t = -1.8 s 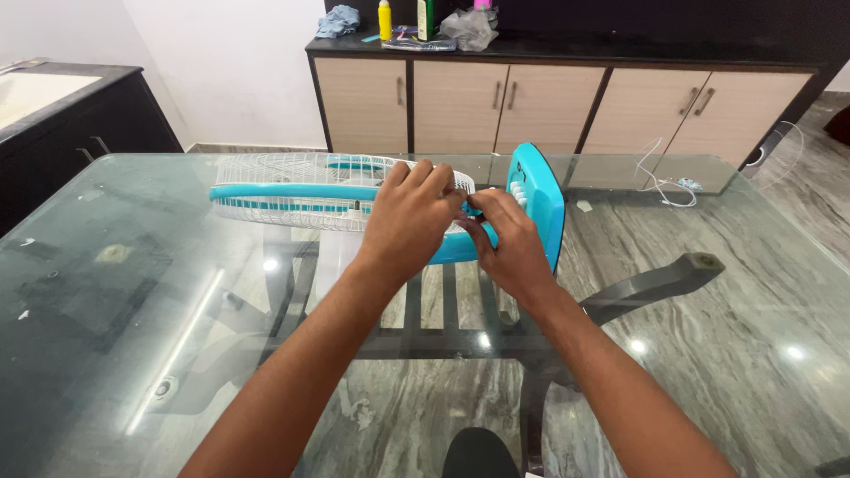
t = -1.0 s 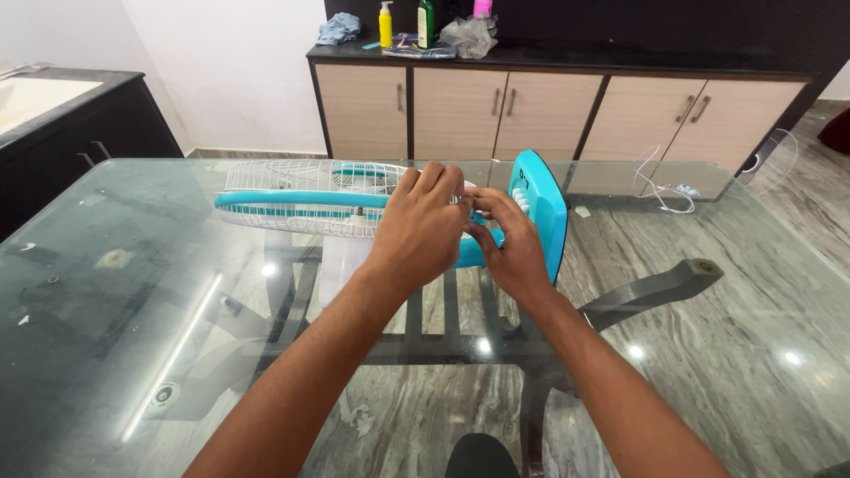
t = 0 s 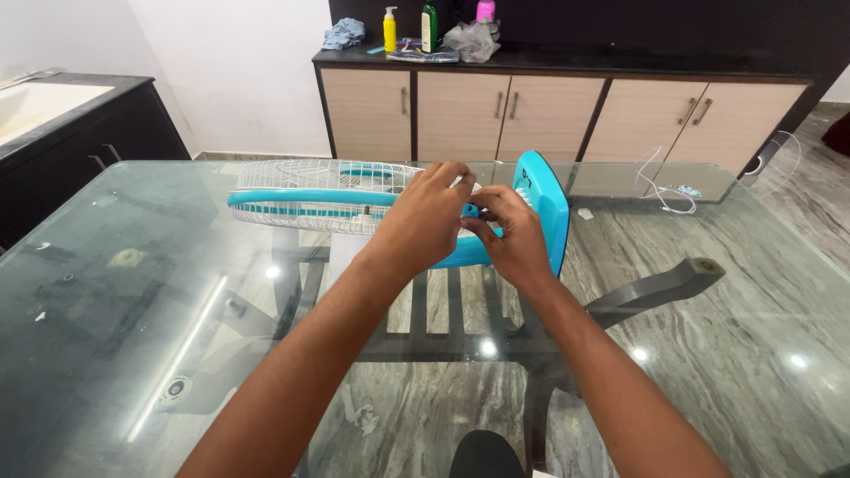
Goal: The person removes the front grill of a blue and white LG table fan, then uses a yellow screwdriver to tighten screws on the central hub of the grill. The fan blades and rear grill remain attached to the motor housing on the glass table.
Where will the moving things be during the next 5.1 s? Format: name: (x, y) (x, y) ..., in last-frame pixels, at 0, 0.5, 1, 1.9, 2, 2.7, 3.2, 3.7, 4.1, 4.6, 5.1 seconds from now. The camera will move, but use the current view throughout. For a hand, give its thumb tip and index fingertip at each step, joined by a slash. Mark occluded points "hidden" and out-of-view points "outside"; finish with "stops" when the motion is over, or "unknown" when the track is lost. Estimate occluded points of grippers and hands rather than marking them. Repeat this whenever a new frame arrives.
blue and white table fan body: (449, 251) (449, 251) (449, 251) (439, 250) (439, 252) (464, 300) (506, 329) (513, 332) (508, 329) (498, 318) (495, 302)
white wire front grill with blue hub: (359, 177) (359, 177) (352, 181) (361, 176) (361, 176) (371, 224) (397, 277) (411, 313) (408, 334) (410, 338) (403, 326)
blue plastic rim ring: (353, 198) (350, 201) (351, 200) (354, 203) (354, 207) (355, 317) (404, 389) (432, 421) (423, 416) (432, 403) (424, 389)
left hand: (455, 218)/(473, 180) (466, 198)/(433, 132) (422, 257)/(418, 163) (400, 249)/(419, 181) (399, 251)/(420, 184) (427, 376)/(451, 305) (465, 465)/(478, 433) outside outside outside outside
right hand: (464, 222)/(466, 199) (458, 221)/(457, 197) (454, 220)/(457, 202) (459, 219)/(460, 201) (459, 220)/(461, 201) (497, 333)/(489, 318) (535, 425)/(530, 418) (542, 471)/(542, 453) outside/(541, 472) (547, 471)/(551, 448) (572, 422)/(558, 401)

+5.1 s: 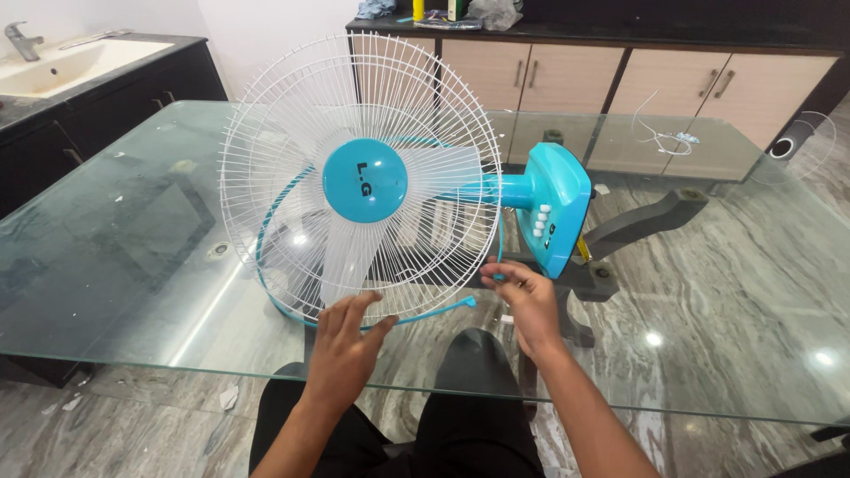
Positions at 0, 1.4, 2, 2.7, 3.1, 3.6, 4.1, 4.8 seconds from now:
white wire front grill with blue hub: (364, 181) (364, 181) (364, 181) (364, 181) (364, 181) (364, 181) (364, 181) (335, 199)
blue plastic rim ring: (377, 234) (371, 252) (222, 168) (100, 201) (128, 177) (174, 153) (167, 187) (167, 187)
left hand: (382, 335)/(392, 319) (426, 373)/(427, 358) (185, 353)/(187, 330) (128, 288)/(117, 279) (162, 241)/(159, 231) (171, 216)/(165, 198) (138, 230)/(134, 230) (195, 284)/(191, 249)
right hand: (497, 286)/(487, 269) (515, 267)/(521, 248) (370, 164)/(384, 131) (163, 250)/(192, 223) (180, 238)/(204, 221) (161, 244)/(169, 235) (94, 279)/(91, 272) (457, 216)/(494, 196)

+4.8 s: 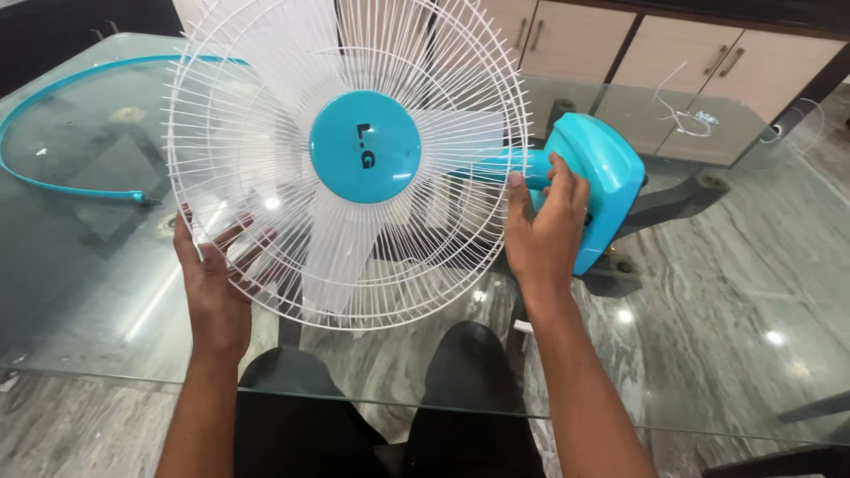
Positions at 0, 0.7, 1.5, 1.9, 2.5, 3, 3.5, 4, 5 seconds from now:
white wire front grill with blue hub: (364, 147) (368, 152) (368, 149) (363, 150) (361, 152) (360, 165) (368, 167) (367, 158) outside
left hand: (201, 244)/(189, 202) (186, 259)/(178, 216) (253, 278)/(173, 220) (252, 287)/(165, 222) (239, 271)/(192, 221) (243, 259)/(218, 237) (252, 270)/(212, 231) (263, 268)/(218, 230) (7, 340)/(9, 215)
right hand: (512, 172)/(554, 151) (519, 194)/(521, 196) (510, 209)/(544, 165) (510, 213)/(541, 167) (505, 215)/(540, 168) (504, 211)/(537, 168) (513, 211)/(548, 164) (546, 201)/(536, 172) outside

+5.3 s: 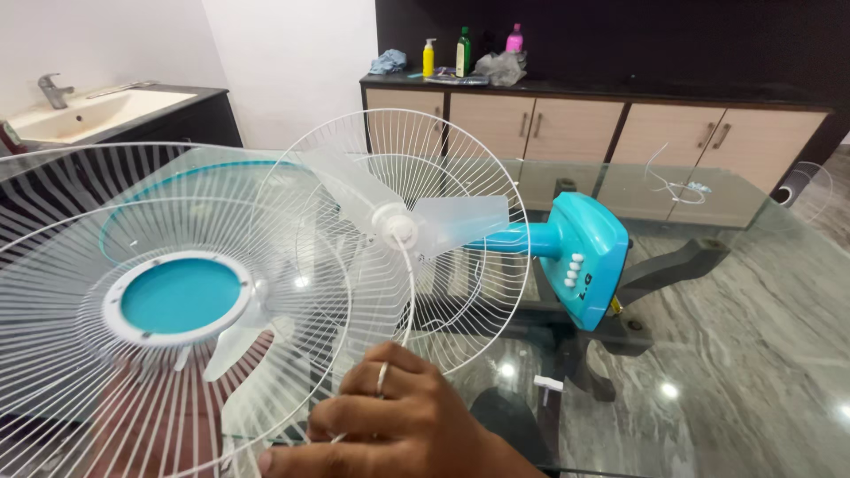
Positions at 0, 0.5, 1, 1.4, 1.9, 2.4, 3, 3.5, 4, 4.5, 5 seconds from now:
blue and white table fan body: (465, 236) (465, 236) (463, 283) (442, 265) (468, 241) (497, 211) (491, 221) (495, 216) (503, 233) (463, 231) (463, 231)
white wire front grill with blue hub: (181, 296) (272, 286) (262, 282) (292, 273) (300, 288) (315, 295) (316, 310) (299, 289) (203, 297) outside outside
left hand: (88, 447)/(113, 348) outside/(127, 389) outside/(159, 383) (179, 476)/(187, 360) (197, 465)/(197, 360) (217, 455)/(207, 359) (208, 452)/(211, 374) (181, 468)/(210, 378) outside/(77, 412) outside outside
right hand: (294, 456)/(277, 461) (384, 459)/(360, 440) (492, 363)/(521, 344) (478, 320)/(491, 302) (505, 294)/(514, 278) (528, 254)/(534, 250) (517, 309)/(513, 300) (503, 320)/(503, 308) (506, 340)/(505, 322) (282, 416)/(286, 383) (218, 318)/(206, 289)

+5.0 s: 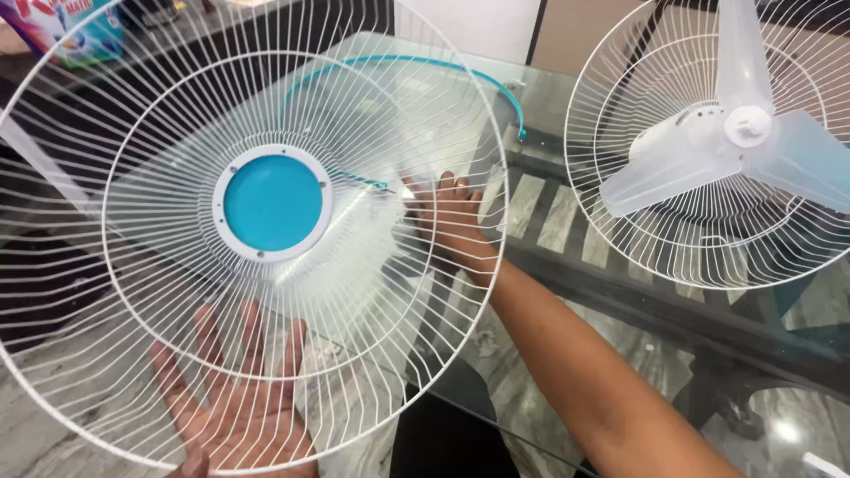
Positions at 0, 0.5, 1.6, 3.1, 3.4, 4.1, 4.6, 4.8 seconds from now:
white wire front grill with blue hub: (272, 203) (430, 189) (597, 278) (591, 297) (594, 301) (593, 302) (576, 281) (569, 276)
yellow screwdriver: outside outside outside outside outside (635, 353) (672, 343) (679, 344)
left hand: (186, 409)/(147, 323) (328, 432)/(290, 298) (435, 345)/(431, 268) (444, 346)/(434, 282) (441, 348)/(433, 284) (429, 315)/(487, 264) (559, 272)/(572, 258) (587, 246)/(583, 239)
right hand: (413, 209)/(405, 175) (494, 268)/(492, 243) outside outside (812, 311)/(835, 273) (614, 337)/(638, 309) (622, 323)/(638, 304) (628, 325)/(643, 304)

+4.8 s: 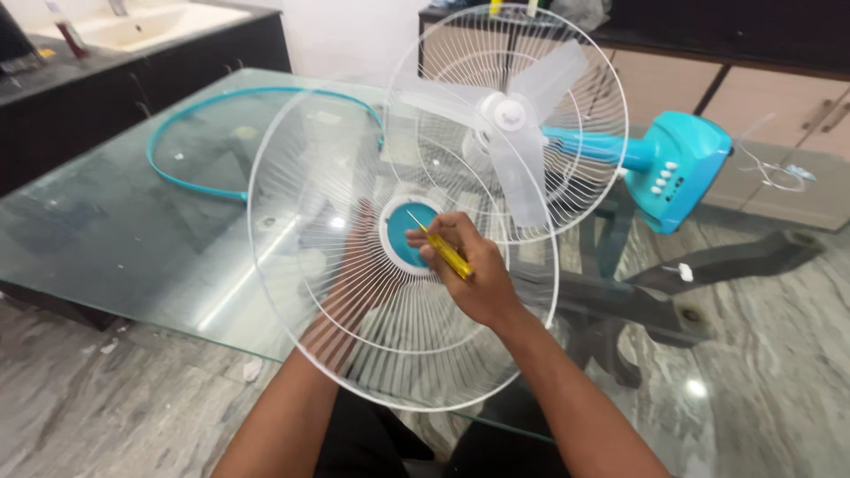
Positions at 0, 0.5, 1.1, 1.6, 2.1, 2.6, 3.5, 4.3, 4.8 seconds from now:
white wire front grill with blue hub: (413, 234) (417, 244) (425, 249) (407, 255) (405, 267) (442, 263) (437, 256) stops
yellow screwdriver: (442, 248) (444, 214) (458, 229) (477, 202) (453, 210) (472, 195) (464, 197) (471, 194) (462, 199)
left hand: (413, 204)/(426, 205) (424, 214)/(434, 216) (419, 219)/(430, 219) (425, 225)/(435, 223) (422, 229)/(433, 225) (404, 236)/(415, 231) (437, 230)/(444, 223) (441, 233)/(447, 224) (442, 235)/(448, 225)
right hand: (421, 247)/(430, 231) (429, 211)/(429, 206) (443, 231)/(436, 226) (457, 208)/(466, 198) (434, 211)/(441, 201) (458, 199)/(473, 175) (454, 203)/(470, 179) (457, 192)/(479, 179) (448, 201)/(465, 180)

